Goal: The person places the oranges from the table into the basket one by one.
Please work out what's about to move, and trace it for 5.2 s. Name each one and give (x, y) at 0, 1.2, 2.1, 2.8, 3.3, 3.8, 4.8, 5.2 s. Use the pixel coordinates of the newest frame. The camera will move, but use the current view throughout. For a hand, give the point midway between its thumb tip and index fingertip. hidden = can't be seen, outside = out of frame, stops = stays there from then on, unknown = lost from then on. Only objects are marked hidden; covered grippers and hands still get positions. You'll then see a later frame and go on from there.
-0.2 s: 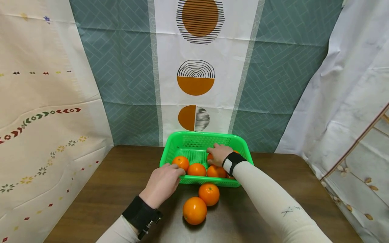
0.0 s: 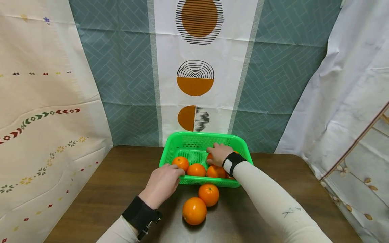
left hand: (179, 180) (179, 180) (179, 180) (179, 180) (179, 180) (179, 180) (181, 179) (190, 179)
right hand: (205, 157) (205, 156) (210, 166) (224, 179) (234, 181) stops

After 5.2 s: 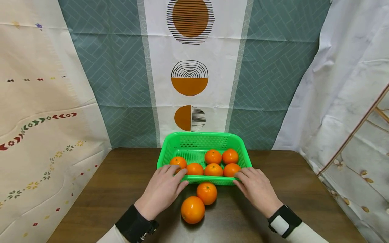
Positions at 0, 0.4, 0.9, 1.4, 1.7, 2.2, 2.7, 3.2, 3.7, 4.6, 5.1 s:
orange: (193, 210) (193, 210) (193, 210) (193, 210) (193, 210) (193, 210) (193, 209) (193, 209) (192, 210) (194, 205) (193, 181)
left hand: (186, 178) (197, 191) (204, 207) (206, 215) (205, 216) (204, 216) (203, 216) (200, 217) (200, 218) (202, 213) (199, 190)

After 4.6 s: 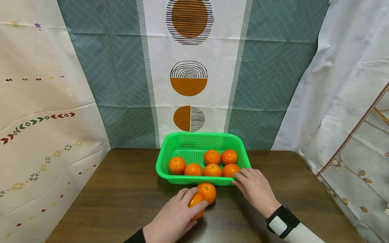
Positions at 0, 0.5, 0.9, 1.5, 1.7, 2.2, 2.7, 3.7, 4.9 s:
orange: (193, 205) (192, 182) (192, 168) (194, 158) (195, 155) (194, 151) (196, 150) (197, 155) (195, 158)
left hand: (201, 214) (198, 190) (197, 175) (200, 163) (201, 161) (200, 155) (202, 154) (202, 153) (201, 157)

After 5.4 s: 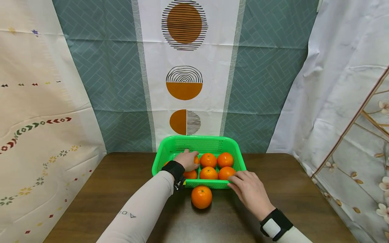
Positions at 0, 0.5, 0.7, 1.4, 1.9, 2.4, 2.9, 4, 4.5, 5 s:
left hand: (197, 160) (197, 158) (197, 157) (202, 153) (204, 155) (205, 161) (207, 170) (213, 203) (213, 209) (211, 208)

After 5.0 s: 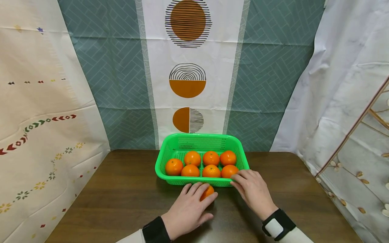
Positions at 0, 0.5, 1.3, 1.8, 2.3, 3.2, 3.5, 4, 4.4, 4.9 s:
orange: (204, 194) (204, 197) (203, 202) (203, 203) (203, 204) (207, 196) (205, 185) (203, 171) (202, 164) (197, 156)
left hand: (213, 206) (213, 206) (211, 210) (211, 210) (211, 210) (216, 204) (214, 192) (212, 178) (211, 170) (206, 161)

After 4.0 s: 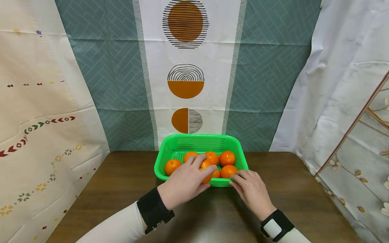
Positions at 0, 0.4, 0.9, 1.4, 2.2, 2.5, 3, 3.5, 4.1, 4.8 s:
orange: (202, 171) (200, 164) (196, 156) (190, 151) (181, 147) (178, 147) (177, 149) (176, 149) (176, 153) (176, 157)
left hand: (211, 178) (209, 170) (205, 162) (198, 156) (188, 149) (185, 150) (184, 151) (182, 150) (183, 152) (183, 156)

